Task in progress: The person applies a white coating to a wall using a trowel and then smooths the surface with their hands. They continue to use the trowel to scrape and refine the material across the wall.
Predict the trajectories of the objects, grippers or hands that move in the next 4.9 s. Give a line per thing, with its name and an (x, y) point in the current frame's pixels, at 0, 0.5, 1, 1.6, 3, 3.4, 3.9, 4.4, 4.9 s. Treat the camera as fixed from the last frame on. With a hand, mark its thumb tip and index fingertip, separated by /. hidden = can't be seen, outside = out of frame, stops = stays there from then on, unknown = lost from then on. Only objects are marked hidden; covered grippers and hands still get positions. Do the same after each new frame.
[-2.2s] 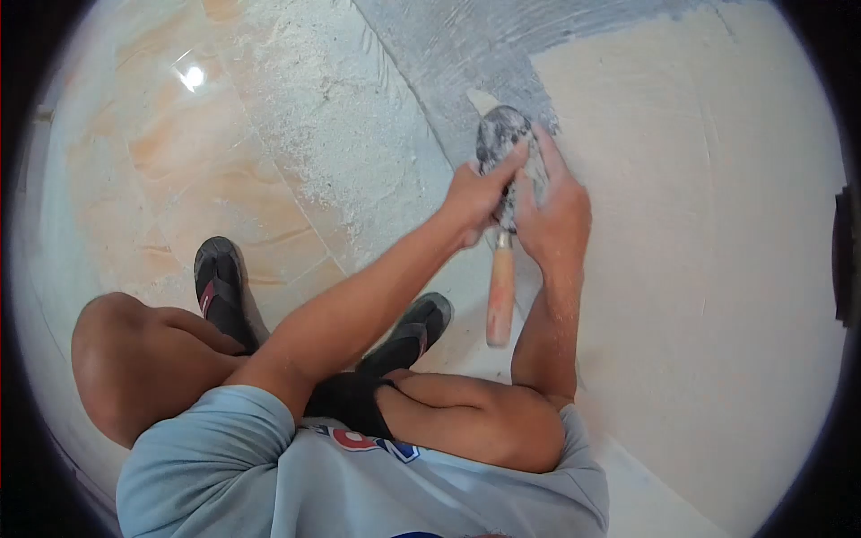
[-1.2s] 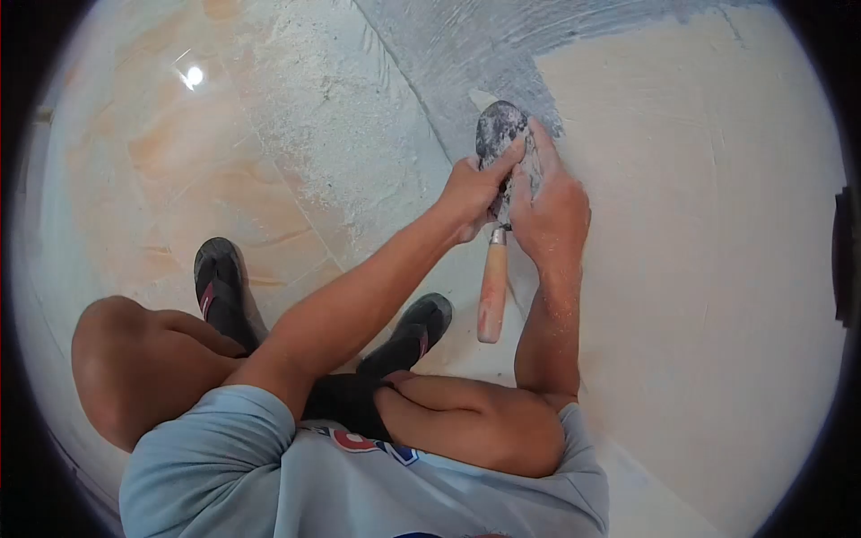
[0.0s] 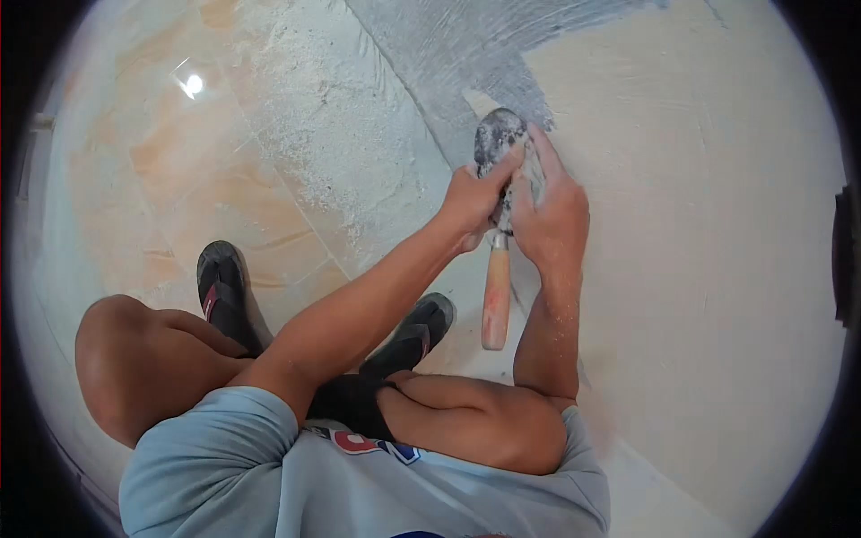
wooden-handled trowel: (502, 215) (483, 200) (481, 197) (483, 195) (465, 183) (470, 186) (463, 176) (465, 181) (452, 174)
left hand: (519, 149)/(520, 172) (502, 140)/(501, 169) (498, 132)/(502, 166) (497, 133)/(505, 166) (481, 126)/(494, 162) (485, 126)/(497, 160) (477, 118)/(488, 153) (480, 119)/(489, 157) (471, 116)/(476, 155)
right hand: (525, 174)/(537, 126) (508, 163)/(519, 119) (500, 151)/(515, 108) (496, 152)/(508, 113) (482, 145)/(490, 108) (485, 147)/(496, 108) (477, 136)/(489, 101) (482, 142)/(493, 106) (476, 132)/(487, 101)

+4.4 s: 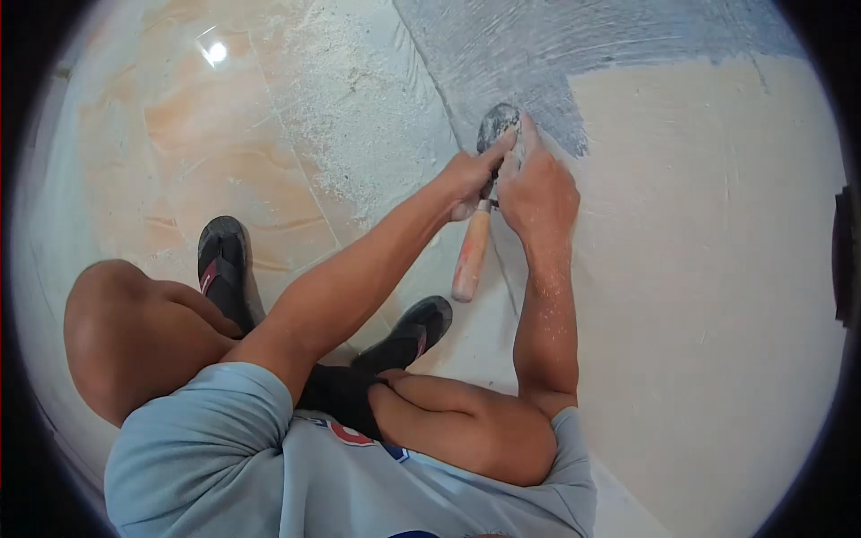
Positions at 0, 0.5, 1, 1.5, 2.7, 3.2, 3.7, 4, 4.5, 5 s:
wooden-handled trowel: (488, 192) (476, 184) (471, 189) (467, 187) (482, 208) (474, 193) (477, 192) (478, 199) (482, 212) (489, 217)
left hand: (513, 133)/(513, 172) (503, 129)/(500, 167) (506, 133)/(499, 170) (500, 135)/(497, 175) (513, 149)/(509, 187) (502, 141)/(500, 177) (502, 135)/(499, 174) (506, 147)/(504, 177) (516, 152)/(517, 178) (543, 168)/(512, 148)
right hand: (514, 157)/(528, 123) (508, 146)/(522, 117) (506, 156)/(523, 125) (503, 160)/(519, 123) (516, 172)/(532, 137) (502, 162)/(519, 127) (503, 162)/(523, 127) (504, 163)/(525, 127) (500, 194)/(517, 172) (516, 200)/(526, 168)

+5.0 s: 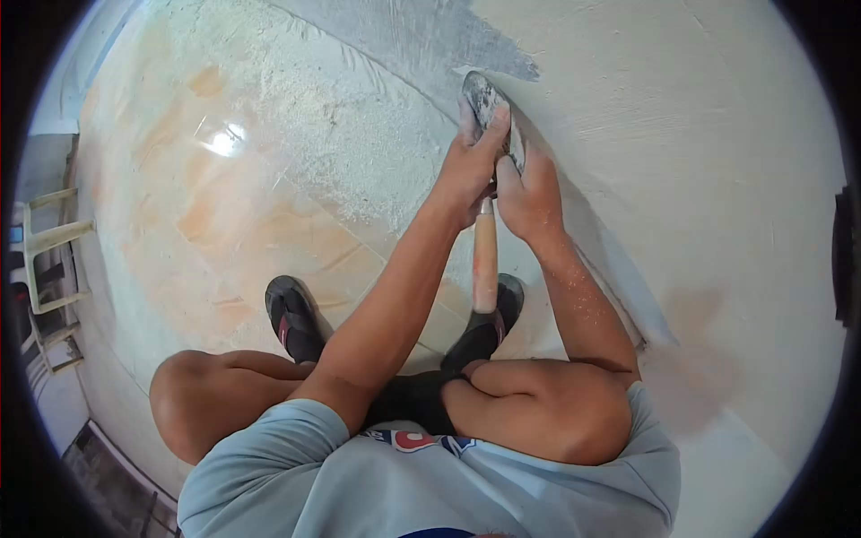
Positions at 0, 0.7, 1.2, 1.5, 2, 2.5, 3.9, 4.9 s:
wooden-handled trowel: (488, 182) (482, 180) (476, 167) (478, 167) (497, 168) (502, 171) (495, 162) (493, 168)
left hand: (509, 109)/(486, 103) (503, 105)/(503, 118) (498, 102)/(494, 114) (501, 104)/(467, 113) (503, 104)/(463, 111) (519, 115)/(460, 113) (510, 103)/(457, 107) (517, 104)/(466, 108)
right hand: (502, 153)/(501, 117) (497, 154)/(492, 125) (490, 141)/(484, 117) (492, 144)/(482, 126) (495, 147)/(487, 139) (508, 153)/(501, 134) (500, 141)/(494, 124) (505, 148)/(498, 125)

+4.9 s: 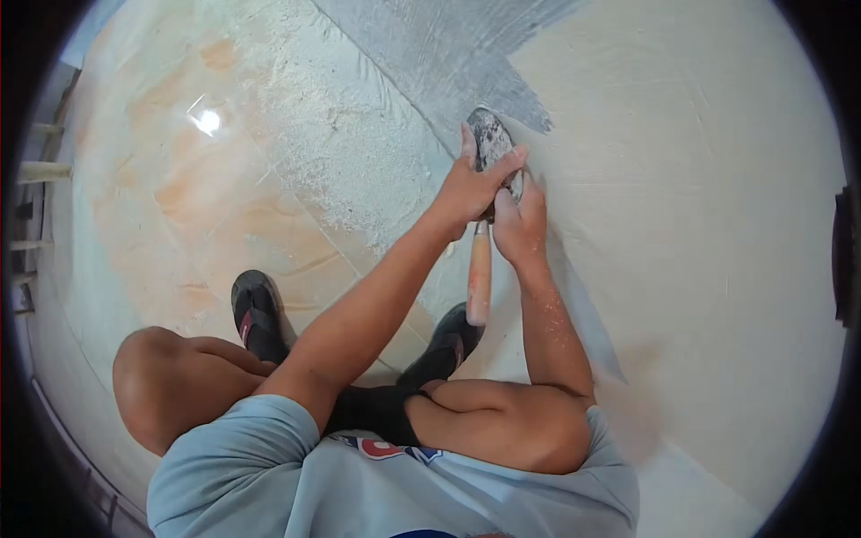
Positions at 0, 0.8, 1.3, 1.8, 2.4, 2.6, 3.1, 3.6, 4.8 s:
wooden-handled trowel: (487, 206) (487, 213) (489, 214) (487, 207) (510, 216) (507, 220) (514, 223) (501, 213) (532, 242)
left hand: (525, 153)/(470, 145) (531, 156)/(484, 141) (527, 154)/(477, 141) (521, 151)/(482, 143) (541, 163)/(472, 142) (541, 168)/(474, 146) (546, 170)/(474, 141) (534, 159)/(475, 149) (569, 190)/(504, 158)
right hand: (503, 189)/(499, 167) (510, 191)/(509, 165) (508, 194)/(505, 164) (503, 186)/(499, 169) (517, 200)/(511, 192) (516, 199)/(507, 189) (518, 200)/(510, 191) (511, 194)/(504, 183) (551, 217)/(545, 190)

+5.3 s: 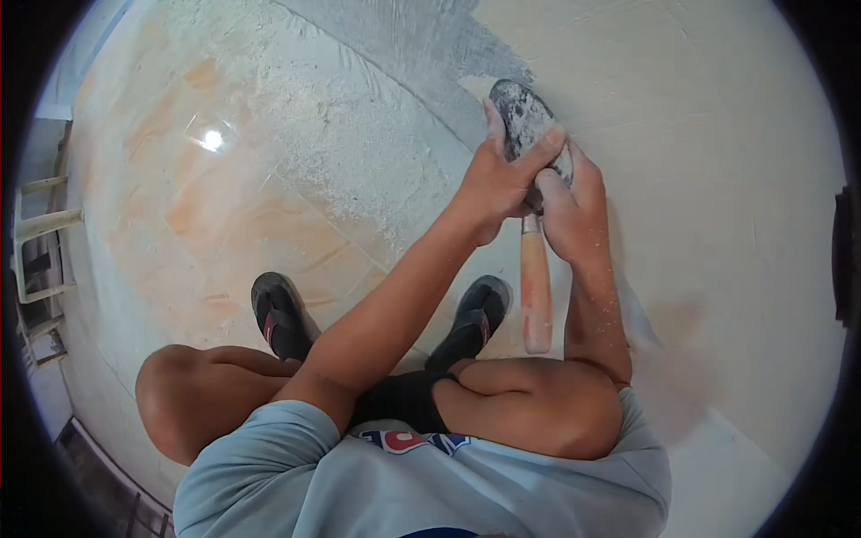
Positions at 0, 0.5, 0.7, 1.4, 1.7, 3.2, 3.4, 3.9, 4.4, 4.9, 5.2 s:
wooden-handled trowel: (530, 202) (524, 196) (530, 202) (530, 194) (524, 191) (550, 204) (540, 196) (569, 223) (557, 215) stops
left hand: (558, 137)/(494, 127) (552, 130)/(503, 120) (550, 133)/(507, 125) (543, 131)/(499, 123) (542, 128)/(482, 116) (574, 143)/(493, 127) (563, 130)/(488, 118) (597, 167)/(509, 127) (594, 171)/(508, 120) (590, 166)/(507, 97) (590, 175)/(497, 99)
right hand: (549, 169)/(536, 138) (541, 162)/(529, 129) (541, 173)/(527, 135) (536, 161)/(519, 137) (532, 157)/(517, 132) (562, 174)/(549, 150) (553, 164)/(540, 143) (583, 196)/(571, 169) (567, 195)/(561, 176) (572, 199)/(566, 161) (565, 203)/(555, 174)

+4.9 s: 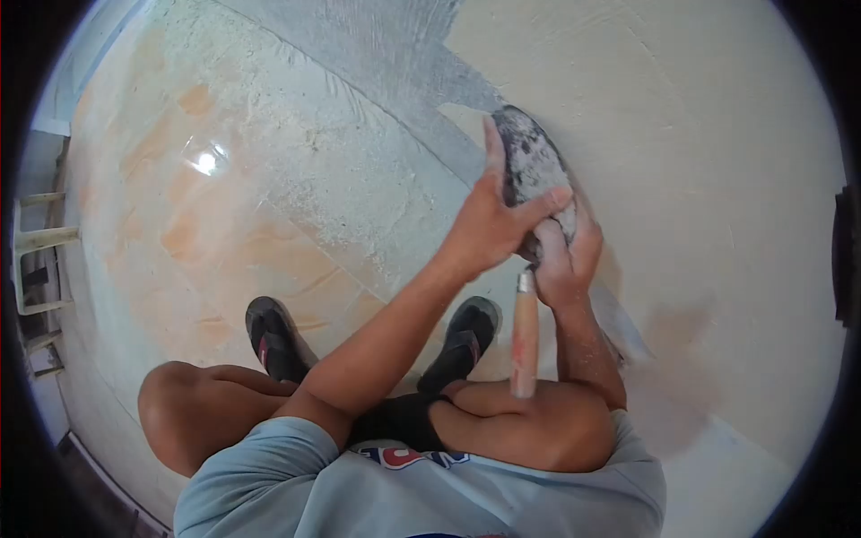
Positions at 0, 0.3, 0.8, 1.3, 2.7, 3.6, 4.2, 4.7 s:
wooden-handled trowel: (530, 238) (531, 237) (541, 232) (538, 230) (542, 237) (534, 238) (538, 239) (516, 224)
left hand: (562, 188)/(482, 123) (563, 197)/(472, 125) (571, 204)/(479, 128) (567, 199)/(475, 119) (570, 211)/(486, 131) (567, 206)/(490, 138) (573, 203)/(488, 133) (549, 170)/(461, 131)
right hand: (546, 222)/(540, 184) (540, 225)/(530, 197) (553, 225)/(548, 195) (547, 221)/(541, 189) (550, 228)/(544, 197) (557, 223)/(551, 196) (560, 222)/(553, 205) (527, 206)/(524, 189)

